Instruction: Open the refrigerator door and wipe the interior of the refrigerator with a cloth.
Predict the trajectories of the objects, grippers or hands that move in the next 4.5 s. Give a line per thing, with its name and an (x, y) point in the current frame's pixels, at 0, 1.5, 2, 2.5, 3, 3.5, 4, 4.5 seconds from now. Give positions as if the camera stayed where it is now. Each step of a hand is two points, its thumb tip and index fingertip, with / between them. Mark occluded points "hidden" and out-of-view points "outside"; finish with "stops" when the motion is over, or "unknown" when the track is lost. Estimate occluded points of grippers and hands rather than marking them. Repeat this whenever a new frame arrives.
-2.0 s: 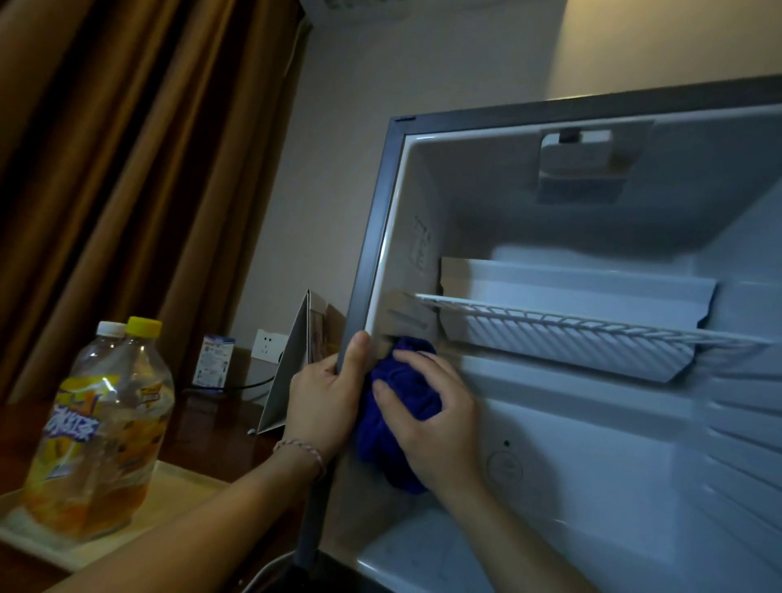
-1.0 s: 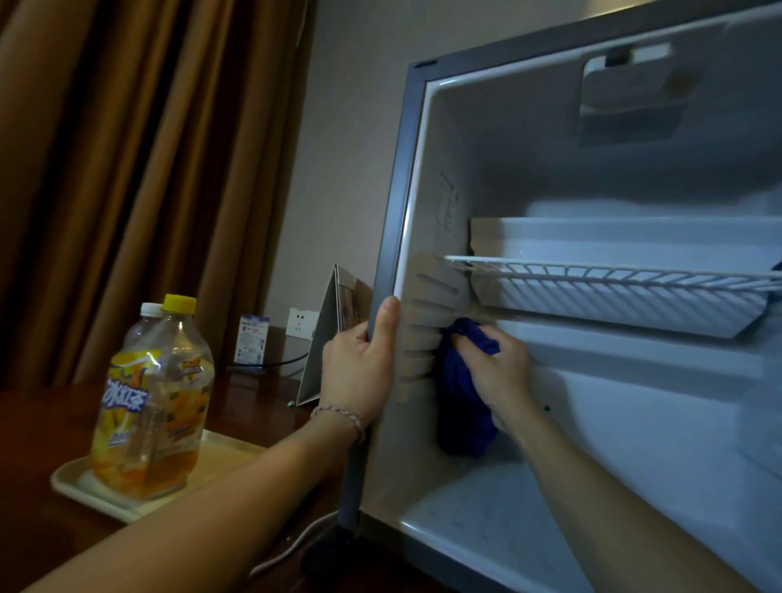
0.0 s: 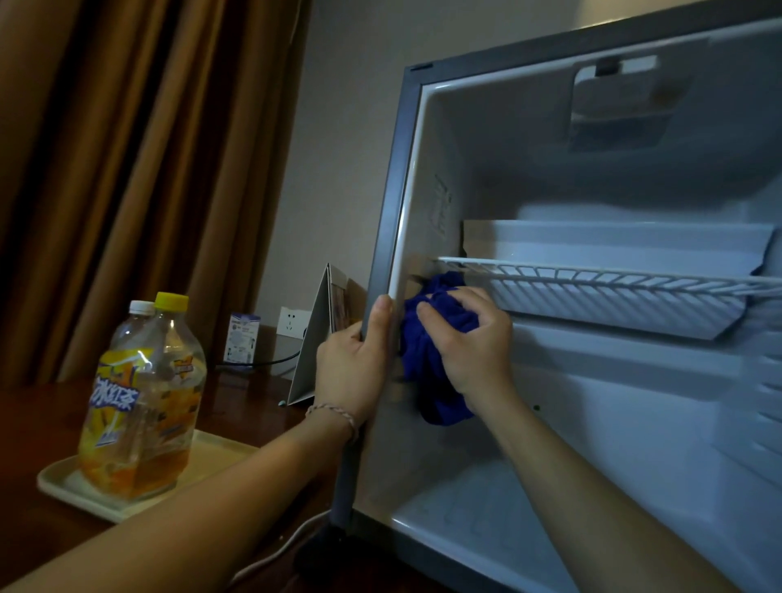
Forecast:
blue cloth: (434, 350) (448, 346) (433, 367) (419, 433) (418, 356) (438, 186) (446, 224) (430, 218)
left hand: (386, 301)/(383, 357) (386, 302)/(374, 358) (383, 303)/(378, 360) (386, 301)/(386, 357) (374, 308)/(393, 363) (383, 169)/(432, 211) (382, 170)/(383, 207) (383, 172)/(414, 208)
right hand: (421, 305)/(428, 306) (443, 287)/(448, 301) (437, 310)/(439, 319) (427, 374)/(425, 379) (428, 308)/(428, 313) (446, 134)/(460, 129) (464, 158)/(462, 183) (447, 144)/(443, 172)

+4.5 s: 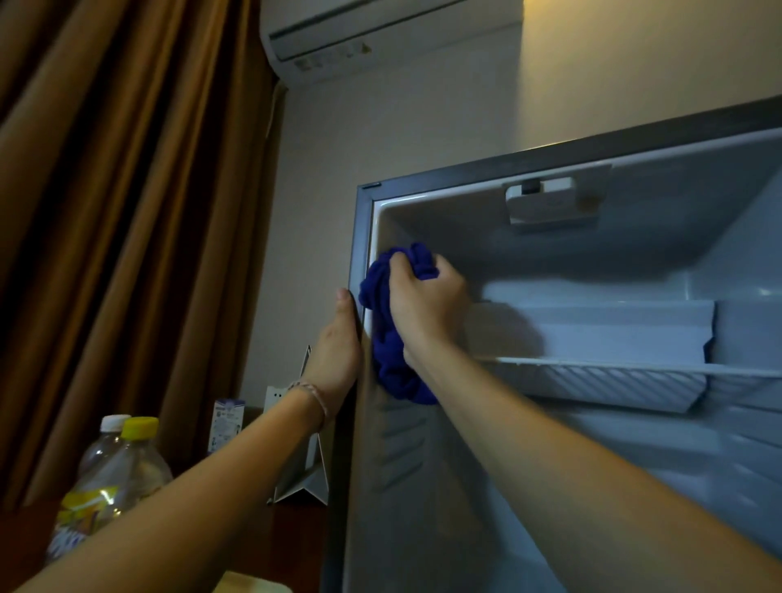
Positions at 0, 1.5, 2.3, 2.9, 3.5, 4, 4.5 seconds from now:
blue cloth: (392, 320) (472, 340) (445, 349) (440, 349) (598, 348) (471, 343) (456, 345)
left hand: (342, 285)/(378, 307) (355, 300)/(374, 353) (362, 316)/(373, 347) (363, 317)/(373, 357) (363, 321)/(360, 374) (364, 317)/(369, 364) (365, 322)/(363, 373)
right hand: (400, 253)/(401, 276) (438, 308)/(439, 286) (394, 346)/(428, 302) (408, 365)/(443, 348) (562, 334)/(610, 339) (418, 340)/(436, 324) (423, 360)/(448, 337)

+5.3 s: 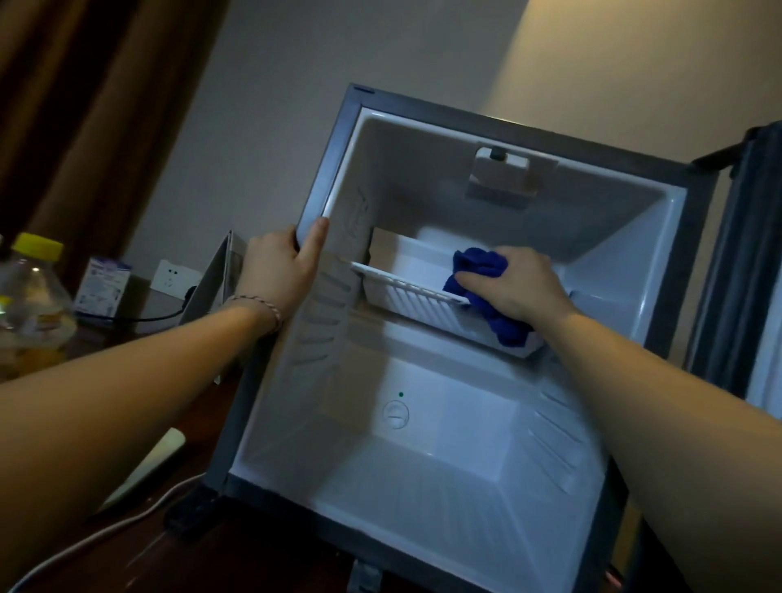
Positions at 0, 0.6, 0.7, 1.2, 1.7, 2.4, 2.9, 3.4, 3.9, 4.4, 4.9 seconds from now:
blue cloth: (484, 287) (425, 278) (431, 277) (522, 305) (392, 250) (509, 298) (511, 304) (490, 260) (496, 273) (460, 269) (421, 258)
left hand: (324, 218)/(309, 261) (329, 225)/(315, 257) (327, 223)/(312, 257) (329, 223)/(312, 253) (326, 224)/(312, 254) (341, 230)/(327, 216) (421, 282)/(398, 275) (425, 259)/(382, 282) (424, 256)/(379, 282) (421, 254)/(383, 283) (420, 258)/(389, 279)
right hand: (462, 275)/(482, 284) (405, 266)/(427, 274) (414, 269)/(436, 275) (505, 292)/(524, 299) (378, 258)/(389, 258) (491, 295)/(512, 297) (467, 278)/(478, 255) (475, 231)/(483, 233) (464, 248)/(475, 239) (428, 238)/(432, 231) (385, 243)/(391, 224)

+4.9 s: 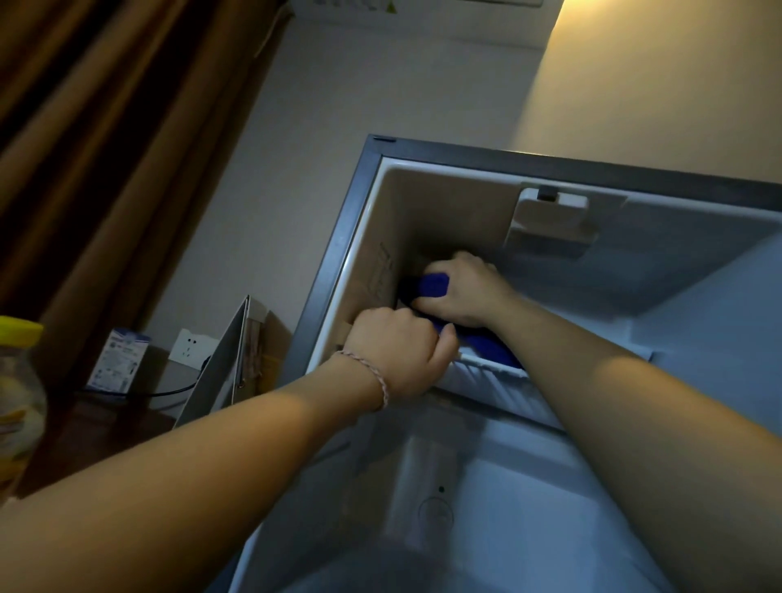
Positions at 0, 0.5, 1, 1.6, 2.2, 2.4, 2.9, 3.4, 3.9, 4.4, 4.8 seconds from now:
blue cloth: (455, 318) (572, 344) (520, 334) (504, 333) (597, 353) (543, 340) (534, 339) (595, 353) (588, 354) (644, 370) (628, 369)
left hand: (457, 320)/(420, 348) (454, 322)/(412, 350) (455, 319)/(414, 352) (454, 319)/(414, 351) (451, 318)/(416, 345) (453, 317)/(416, 343) (450, 319)/(410, 351) (449, 322)/(405, 353) (527, 345)/(491, 355) (522, 345)/(488, 347) (517, 343)/(482, 353)
right hand: (412, 302)/(418, 281) (534, 332)/(540, 313) (482, 319)/(488, 297) (464, 315)/(473, 299) (545, 330)/(554, 315) (490, 319)/(501, 302) (483, 320)/(491, 302) (544, 332)/(554, 321) (555, 341)/(560, 319) (609, 384)/(621, 355) (681, 476)/(567, 345)

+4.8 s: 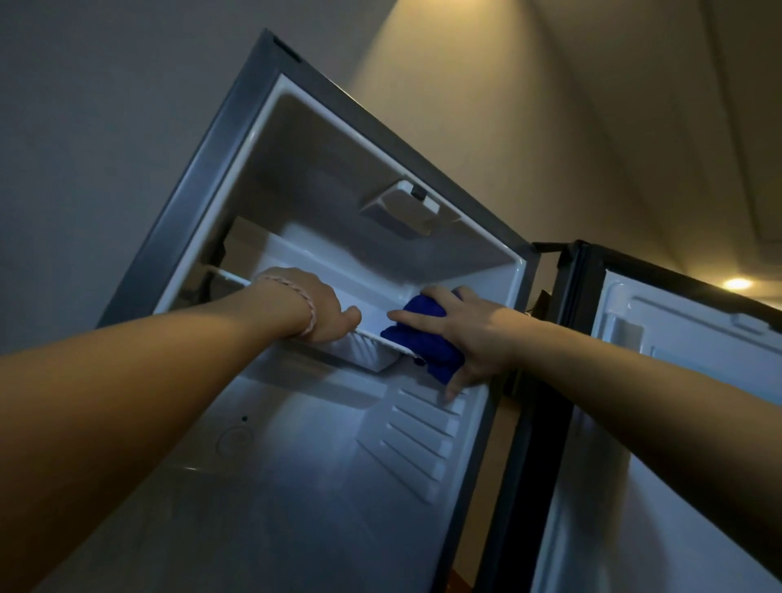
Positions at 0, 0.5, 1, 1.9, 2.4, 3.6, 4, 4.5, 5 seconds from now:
blue cloth: (428, 335) (422, 338) (425, 379) (339, 527) (379, 523) (385, 490) (364, 472) (397, 499) (430, 530)
left hand: (359, 305)/(316, 304) (361, 307)/(316, 307) (360, 308)/(320, 306) (362, 497)/(373, 440) (417, 508)/(361, 450) (399, 449)/(368, 450) (373, 432)/(356, 442) (425, 453)/(376, 453) (454, 489)/(426, 471)
right hand: (440, 401)/(392, 311) (428, 381)/(408, 331) (411, 418)/(419, 364) (314, 574)/(375, 485) (537, 528)/(599, 445) (570, 497)/(631, 428) (568, 496)/(624, 428) (566, 506)/(612, 429) (566, 507)/(599, 429)

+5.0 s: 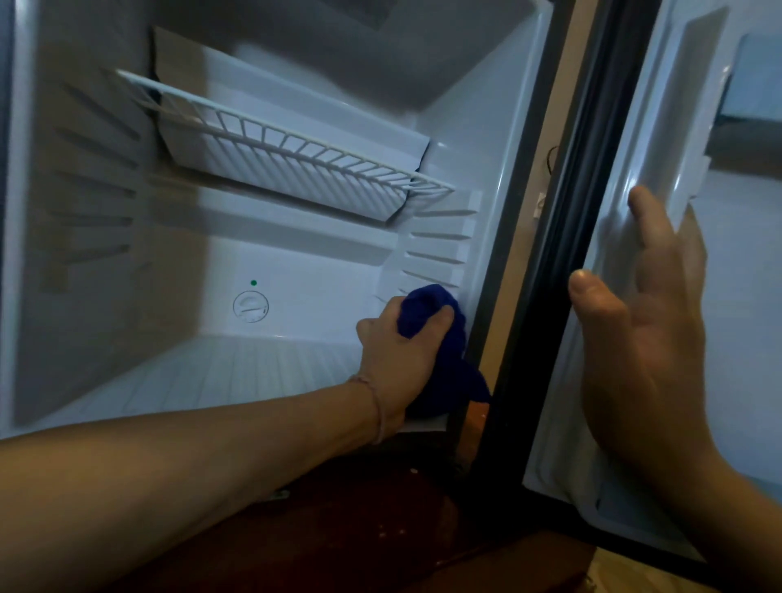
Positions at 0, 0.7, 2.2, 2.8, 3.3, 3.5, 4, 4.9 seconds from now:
blue cloth: (440, 352) (411, 332) (385, 291) (438, 313) (398, 286) (390, 284) (441, 294) (396, 280)
left hand: (460, 305)/(437, 301) (420, 303)/(412, 291) (400, 261)/(389, 257) (462, 288)/(442, 265) (412, 258)/(401, 251) (408, 254)/(389, 253) (457, 264)/(440, 247) (412, 254)/(395, 248)
right hand: (583, 278)/(643, 180) (578, 282)/(639, 181) (571, 325)/(679, 190) (569, 331)/(676, 191) (578, 330)/(672, 191) (577, 331)/(674, 190) (576, 325)/(674, 192) (580, 330)/(670, 187)

